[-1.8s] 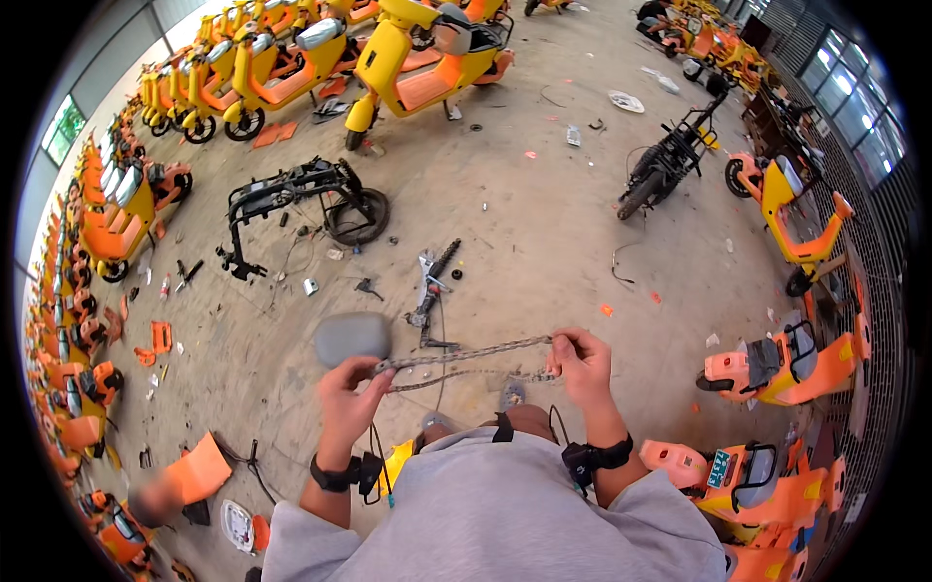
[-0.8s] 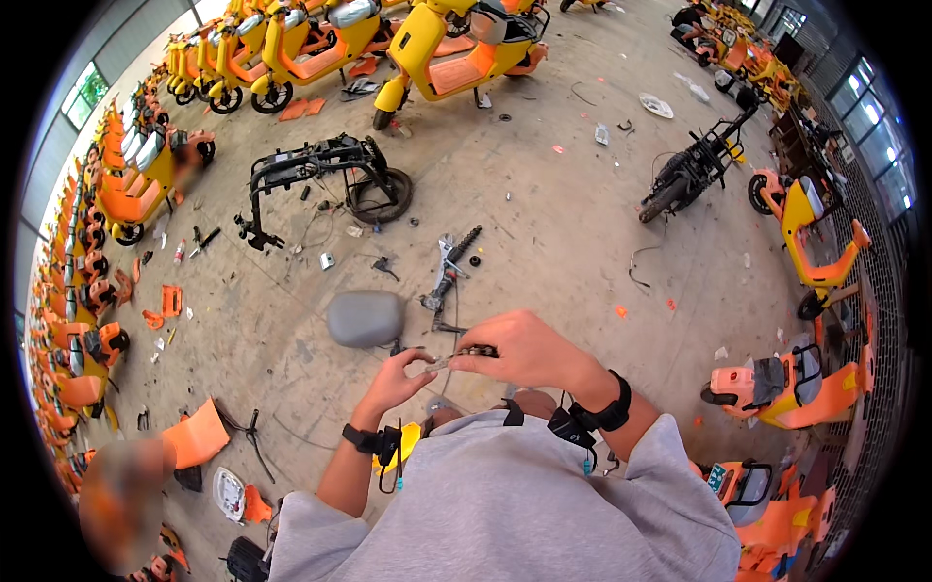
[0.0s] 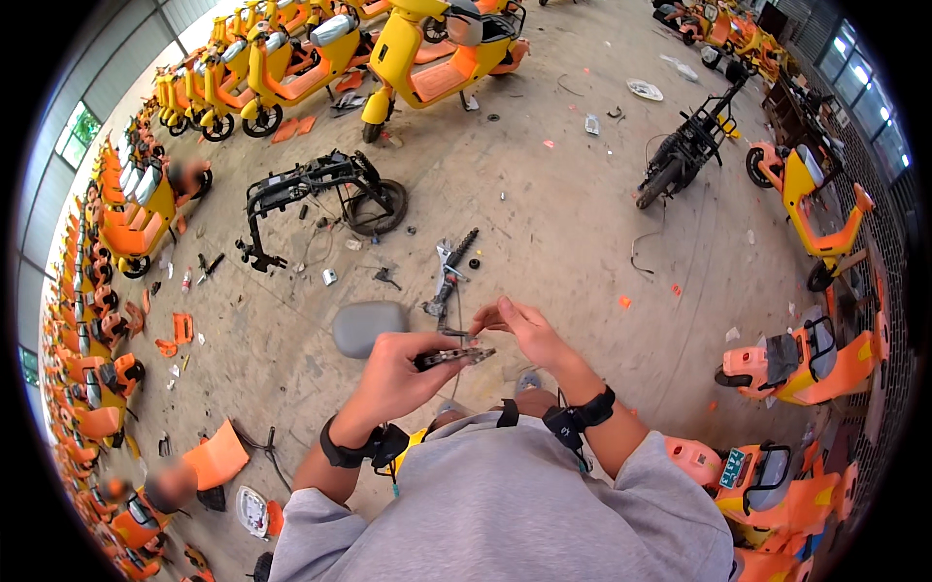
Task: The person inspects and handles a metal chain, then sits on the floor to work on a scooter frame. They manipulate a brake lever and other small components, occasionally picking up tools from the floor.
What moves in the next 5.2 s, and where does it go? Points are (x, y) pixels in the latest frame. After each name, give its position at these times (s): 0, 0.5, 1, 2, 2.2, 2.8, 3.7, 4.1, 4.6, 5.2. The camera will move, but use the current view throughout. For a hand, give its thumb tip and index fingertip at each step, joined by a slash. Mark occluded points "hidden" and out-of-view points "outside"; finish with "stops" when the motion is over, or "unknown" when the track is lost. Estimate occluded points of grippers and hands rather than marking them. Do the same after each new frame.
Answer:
metal drive chain: (454, 356) (397, 338) (420, 375) (420, 375) (416, 371) (419, 366) (448, 349) (477, 425) (468, 351) (432, 376)
left hand: (465, 361)/(457, 352) (370, 349)/(364, 343) (399, 375)/(422, 386) (406, 371)/(419, 384) (405, 376)/(420, 383) (391, 363)/(388, 353) (393, 351)/(380, 344) (388, 379)/(372, 388) (403, 359)/(386, 364) (371, 377)/(350, 368)
right hand: (499, 303)/(478, 314) (434, 360)/(434, 360) (435, 372)/(439, 374) (427, 398)/(433, 393) (432, 387)/(432, 372) (454, 369)/(449, 341) (529, 295)/(516, 285) (571, 333)/(573, 322) (541, 322)/(547, 314) (504, 370)/(506, 365)

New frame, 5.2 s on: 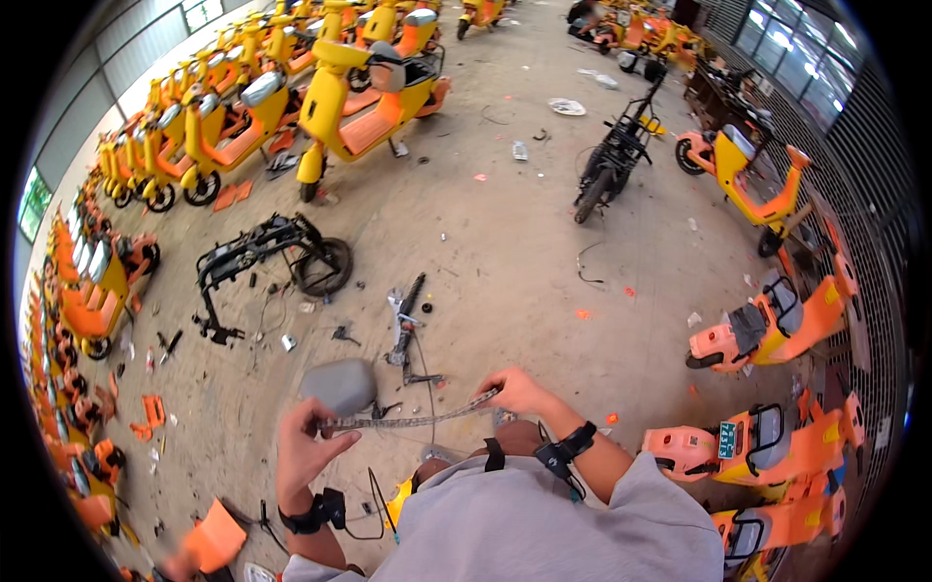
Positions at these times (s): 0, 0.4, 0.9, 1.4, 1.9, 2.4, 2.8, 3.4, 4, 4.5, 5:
metal drive chain: (411, 422) (436, 378) (425, 332) (408, 335) (425, 317) (463, 324) (439, 241) (398, 83) (448, 128) (450, 78) (464, 60)
left hand: (354, 433)/(332, 427) (433, 377)/(414, 370) (423, 342)/(411, 343) (403, 332)/(399, 340) (436, 315)/(429, 323) (457, 321)/(461, 328) (422, 278)/(430, 284) (412, 84)/(406, 86) (438, 189)/(430, 191) (461, 94)/(447, 92) (462, 80)/(451, 71)
right hand: (477, 404)/(479, 399) (479, 379)/(478, 367) (638, 394)/(635, 396) (619, 339)/(616, 345) (578, 218)/(580, 224) (549, 189)/(549, 195) (564, 187)/(564, 193) (418, 139)/(413, 162) (433, 92)/(423, 101) (450, 59)/(435, 67) (472, 45)/(456, 50)

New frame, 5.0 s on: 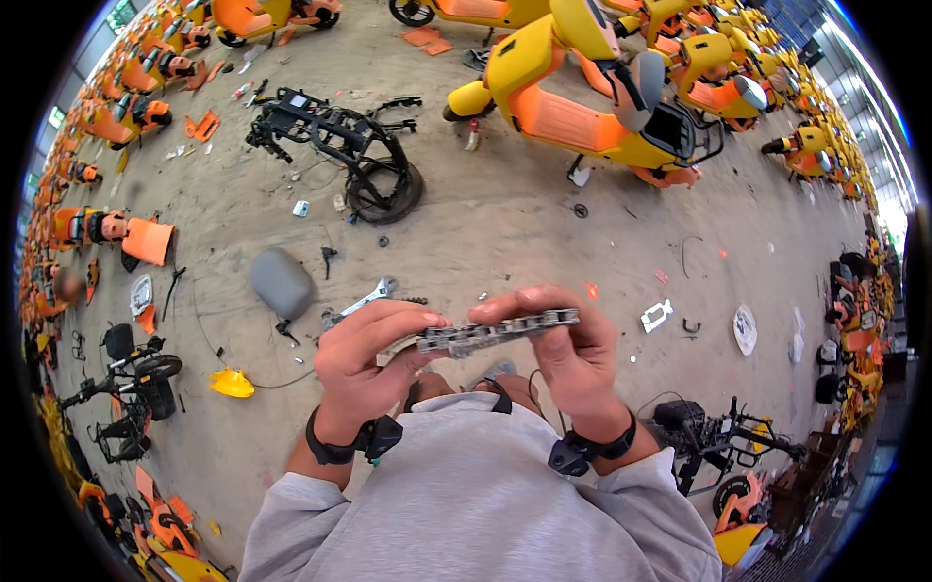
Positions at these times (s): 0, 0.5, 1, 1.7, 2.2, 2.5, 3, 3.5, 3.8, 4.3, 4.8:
metal drive chain: (488, 333) (486, 365) (494, 361) (478, 323) (462, 328) (444, 338) (447, 336) (446, 334) (428, 332) (445, 332) (424, 327)
left hand: (441, 348)/(432, 317) (439, 381)/(446, 361) (442, 377)/(451, 354) (439, 341)/(452, 314) (433, 335)/(446, 318) (430, 322)/(436, 308) (429, 327)/(429, 303) (426, 324)/(427, 306) (414, 319)/(414, 303) (434, 338)/(435, 321) (396, 324)/(393, 306)
right hand: (549, 337)/(511, 291) (542, 371)/(523, 339) (541, 358)/(527, 337) (532, 283)/(507, 281) (490, 309)/(481, 300) (460, 355)/(456, 334) (447, 358)/(449, 337) (437, 344)/(456, 332) (453, 347)/(461, 326) (434, 341)/(460, 281) (452, 353)/(445, 324)

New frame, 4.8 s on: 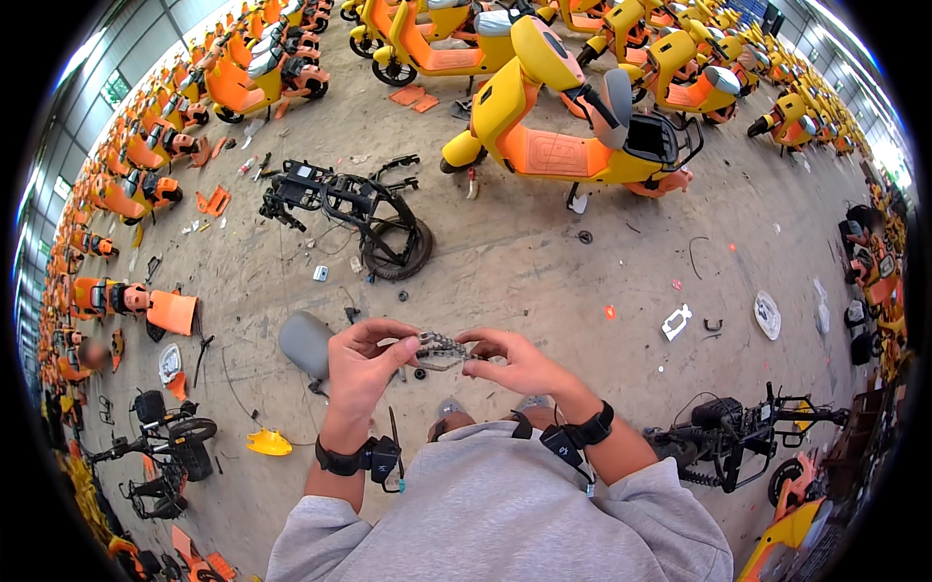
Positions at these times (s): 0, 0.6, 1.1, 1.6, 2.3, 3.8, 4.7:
metal drive chain: (440, 348) (470, 351) (483, 348) (477, 340) (476, 314) (451, 315) (473, 326)
left hand: (414, 344)/(410, 330) (449, 346)/(448, 337) (473, 362)/(485, 336) (460, 352)/(467, 336) (460, 342)/(459, 323) (436, 319)/(447, 306) (432, 309)/(462, 315)
right hand: (468, 369)/(459, 346) (491, 342)/(483, 333) (506, 320)/(487, 305) (492, 337)/(478, 318) (496, 311)/(487, 296) (482, 338)/(470, 320) (494, 340)/(490, 323)

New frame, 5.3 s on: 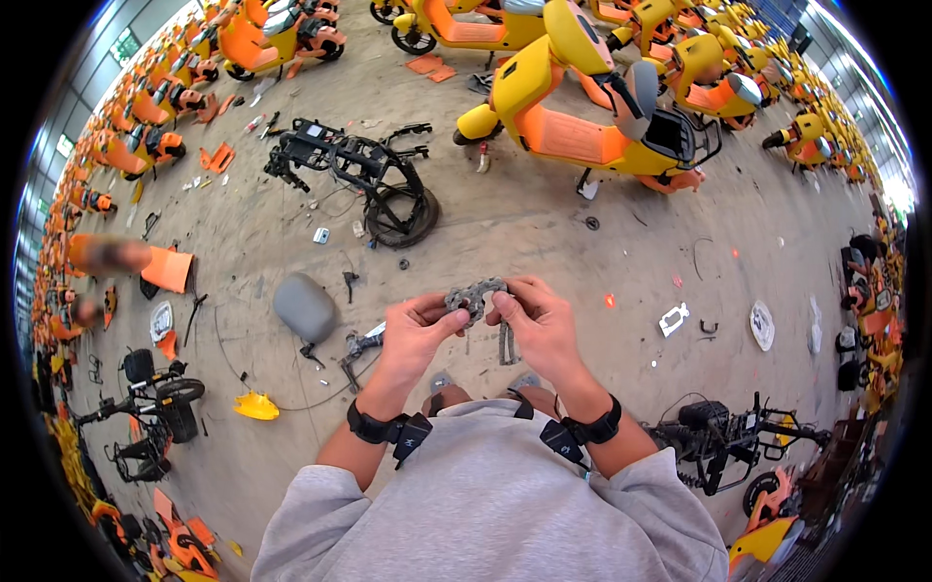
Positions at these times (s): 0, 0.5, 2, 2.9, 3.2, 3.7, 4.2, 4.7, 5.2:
metal drive chain: (478, 298) (389, 304) (290, 242) (250, 283) (253, 307) (257, 312) (253, 315) (257, 309) (248, 317)
left hand: (463, 315)/(465, 296) (379, 317)/(375, 297) (285, 260)/(259, 234) (255, 299)/(243, 290) (262, 320)/(251, 309) (262, 325)/(253, 313) (260, 326)/(248, 313) (260, 320)/(245, 305) (254, 328)/(234, 315)
right hand: (501, 294)/(491, 285) (416, 310)/(409, 287) (315, 250)/(314, 241) (264, 290)/(263, 278) (271, 308)/(265, 298) (276, 310)/(272, 299) (270, 317)/(260, 303) (273, 313)/(269, 301) (269, 314)/(258, 297)

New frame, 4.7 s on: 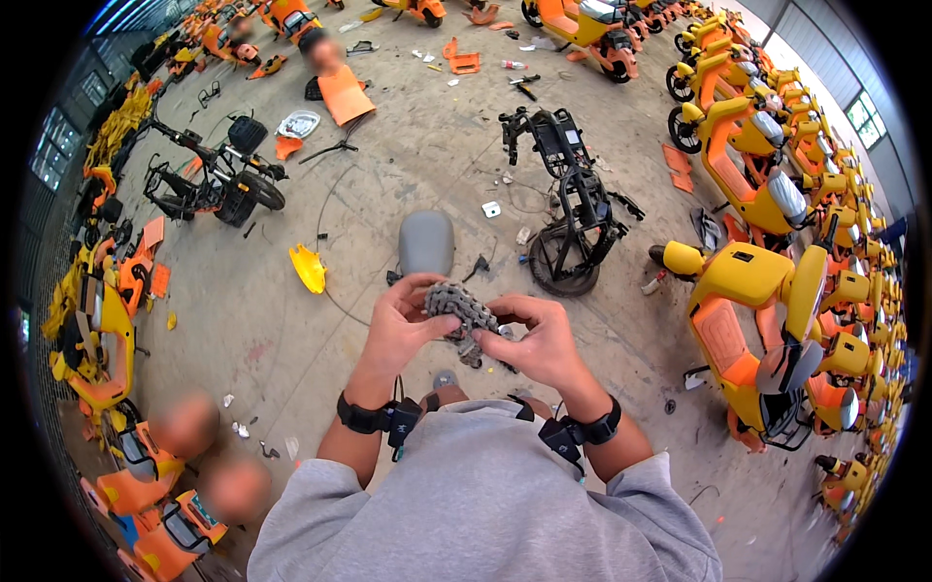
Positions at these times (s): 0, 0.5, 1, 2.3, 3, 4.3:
metal drive chain: (462, 310) (450, 313) (440, 300) (492, 291) (466, 273) (475, 274)
left hand: (455, 321)/(450, 289) (441, 321)/(433, 291) (426, 306)/(407, 272) (485, 309)/(483, 282) (450, 269)/(442, 244) (450, 264)/(461, 254)
right hand: (478, 335)/(480, 315) (478, 338)/(480, 310) (484, 326)/(489, 300) (505, 306)/(504, 293) (508, 310)/(507, 294) (524, 308)/(502, 279)

